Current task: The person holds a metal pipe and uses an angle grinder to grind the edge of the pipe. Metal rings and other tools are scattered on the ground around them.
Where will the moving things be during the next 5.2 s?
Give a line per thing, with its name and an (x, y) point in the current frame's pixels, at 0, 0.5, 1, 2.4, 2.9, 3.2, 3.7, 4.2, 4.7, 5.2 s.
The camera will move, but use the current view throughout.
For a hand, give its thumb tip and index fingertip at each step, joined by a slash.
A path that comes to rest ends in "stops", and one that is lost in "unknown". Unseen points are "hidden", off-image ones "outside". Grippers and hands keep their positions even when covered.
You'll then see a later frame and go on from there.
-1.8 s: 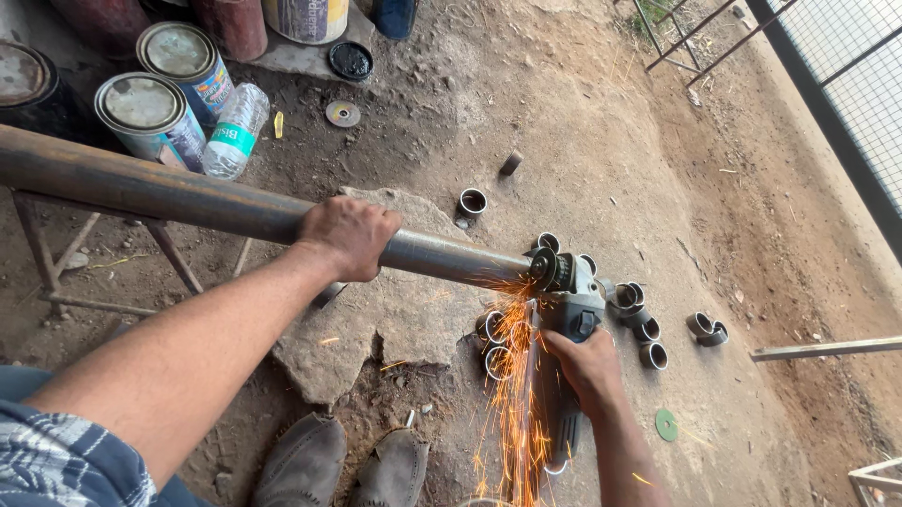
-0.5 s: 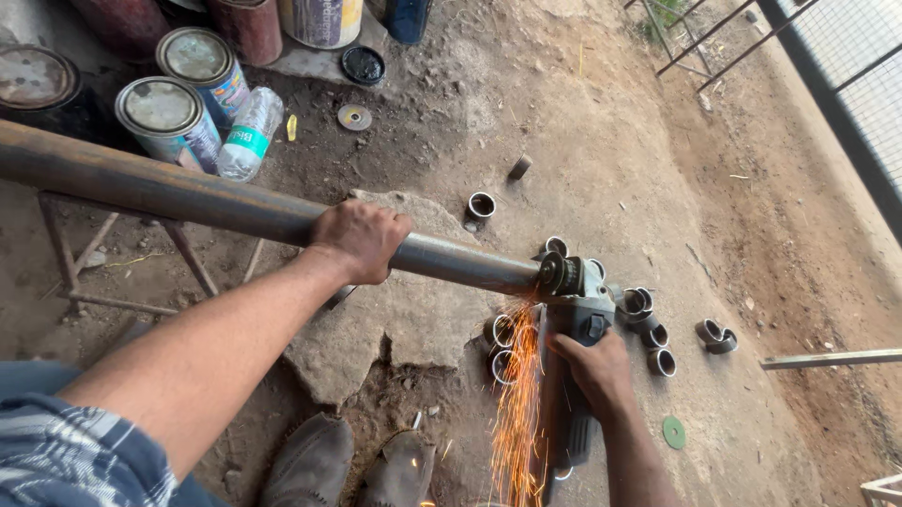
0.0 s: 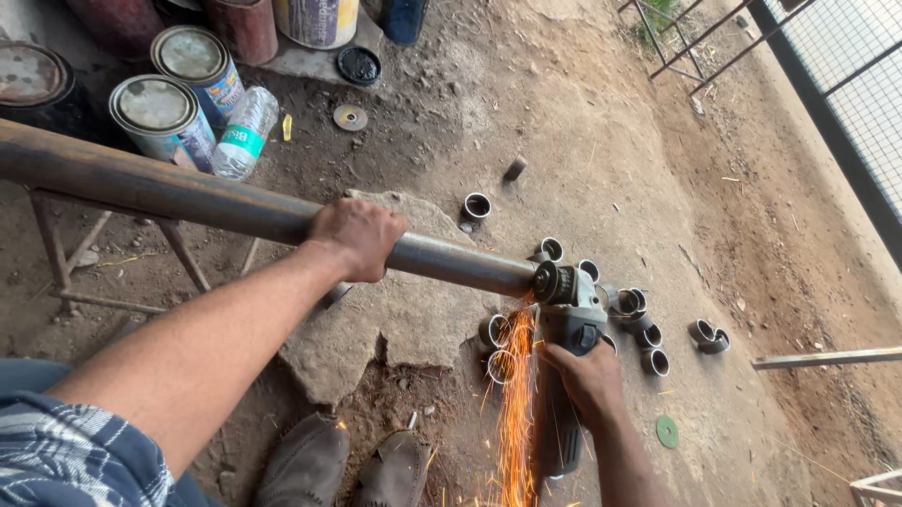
right hand: (545, 349)/(551, 347) (543, 355)/(548, 353) (553, 339)/(568, 337) (544, 348)/(552, 351) (542, 355)/(549, 357) (543, 353)/(550, 353) (549, 348)/(557, 352) (549, 344)/(552, 345) (550, 339)/(557, 343) (547, 340)/(558, 339)

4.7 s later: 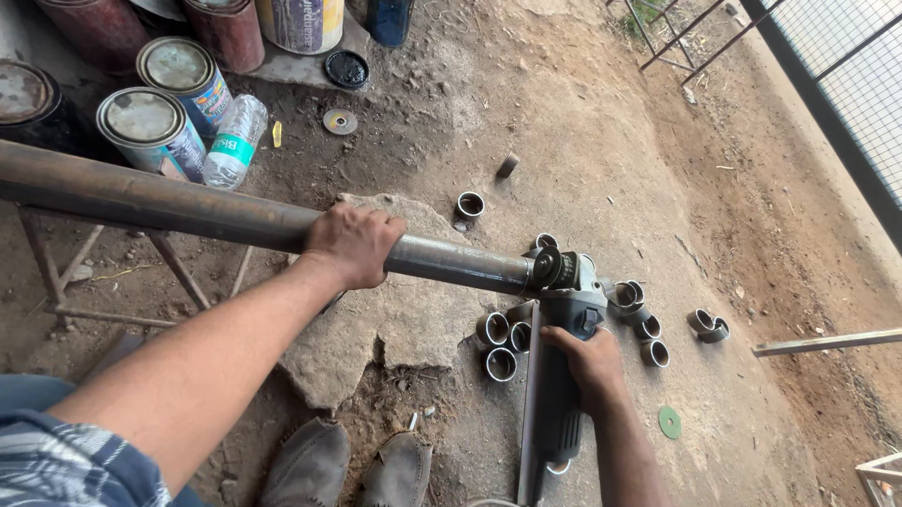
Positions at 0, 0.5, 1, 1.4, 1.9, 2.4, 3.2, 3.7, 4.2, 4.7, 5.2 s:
right hand: (544, 333)/(551, 336) (541, 334)/(552, 333) (540, 334)/(552, 334) (539, 337)/(552, 337) (538, 342)/(546, 345) (535, 344)/(546, 344) (538, 340)/(548, 348) (536, 343)/(554, 346) (533, 347)/(551, 347) (541, 333)/(548, 334) (539, 335)/(554, 337)

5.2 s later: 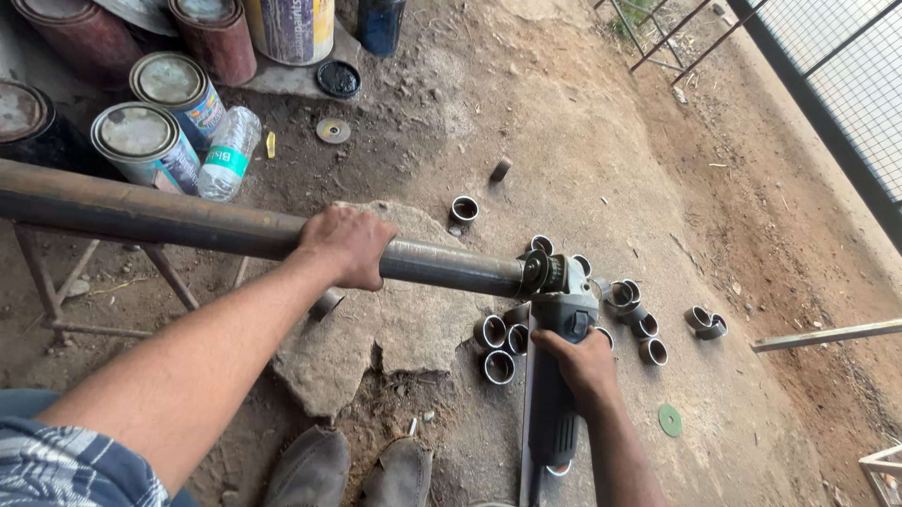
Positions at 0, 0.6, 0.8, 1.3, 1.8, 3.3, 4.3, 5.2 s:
left hand: (368, 272)/(378, 248) (364, 273)/(376, 244) (367, 274)/(377, 244) (367, 274)/(379, 245) (369, 273)/(379, 245) (353, 251)/(372, 244) (371, 235)/(378, 230) (362, 240)/(371, 235)
right hand: (538, 335)/(553, 337) (531, 343)/(543, 344) (532, 345)/(551, 347) (532, 348)/(546, 347) (533, 352)/(546, 348) (541, 330)/(554, 330) (534, 336)/(552, 337) (526, 351)/(541, 350)

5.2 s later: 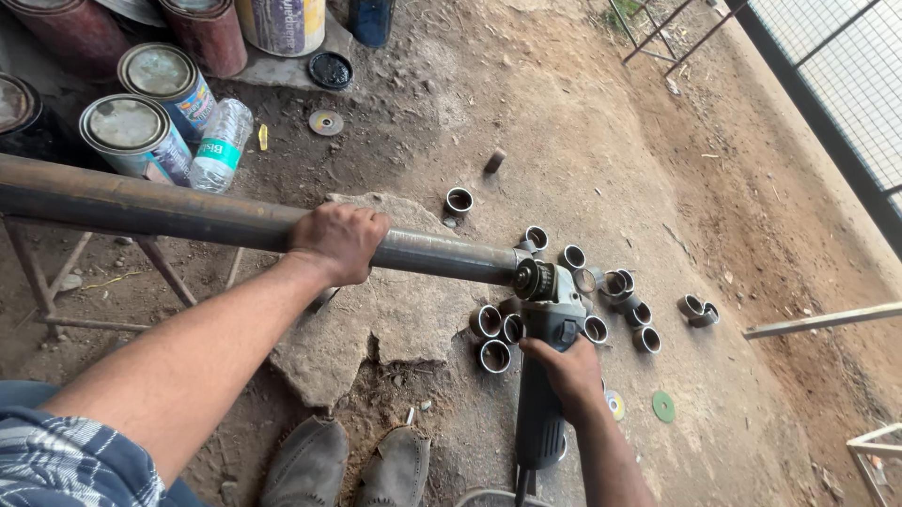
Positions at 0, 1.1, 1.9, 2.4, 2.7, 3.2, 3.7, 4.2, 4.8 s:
angle grinder: (547, 356) (556, 338) (555, 342) stops
right hand: (525, 345)/(539, 344) (533, 326)/(549, 326) (532, 330)/(547, 326) (534, 337)/(541, 335) (532, 338)/(546, 338) (531, 341)/(541, 343) (537, 330)/(550, 336) (532, 331)/(544, 331) (525, 337)/(542, 338)

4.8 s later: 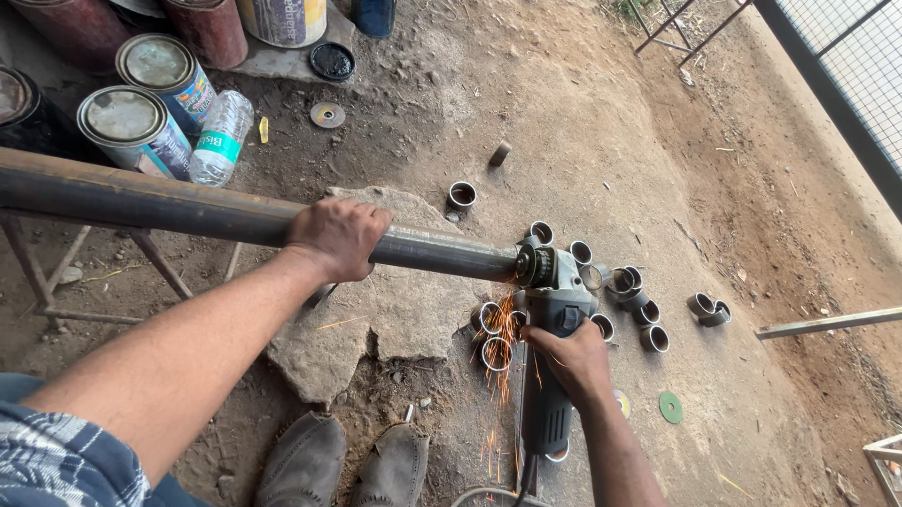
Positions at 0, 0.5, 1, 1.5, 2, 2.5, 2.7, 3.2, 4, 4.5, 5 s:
left hand: (360, 237)/(369, 223) (354, 244)/(366, 228) (357, 243)/(370, 227) (358, 245)/(369, 228) (358, 261)/(369, 241) (366, 240)/(375, 227) (370, 240)/(376, 226) (363, 242)/(373, 225) (356, 249)/(371, 230) (357, 255)/(373, 234) (360, 260)/(373, 235)
right hand: (527, 334)/(544, 335) (528, 337)/(543, 338) (529, 339)/(536, 344) (530, 340)/(542, 342) (543, 323)/(549, 322) (534, 327)/(549, 329) (535, 327)/(546, 329) (531, 332)/(541, 334) stops

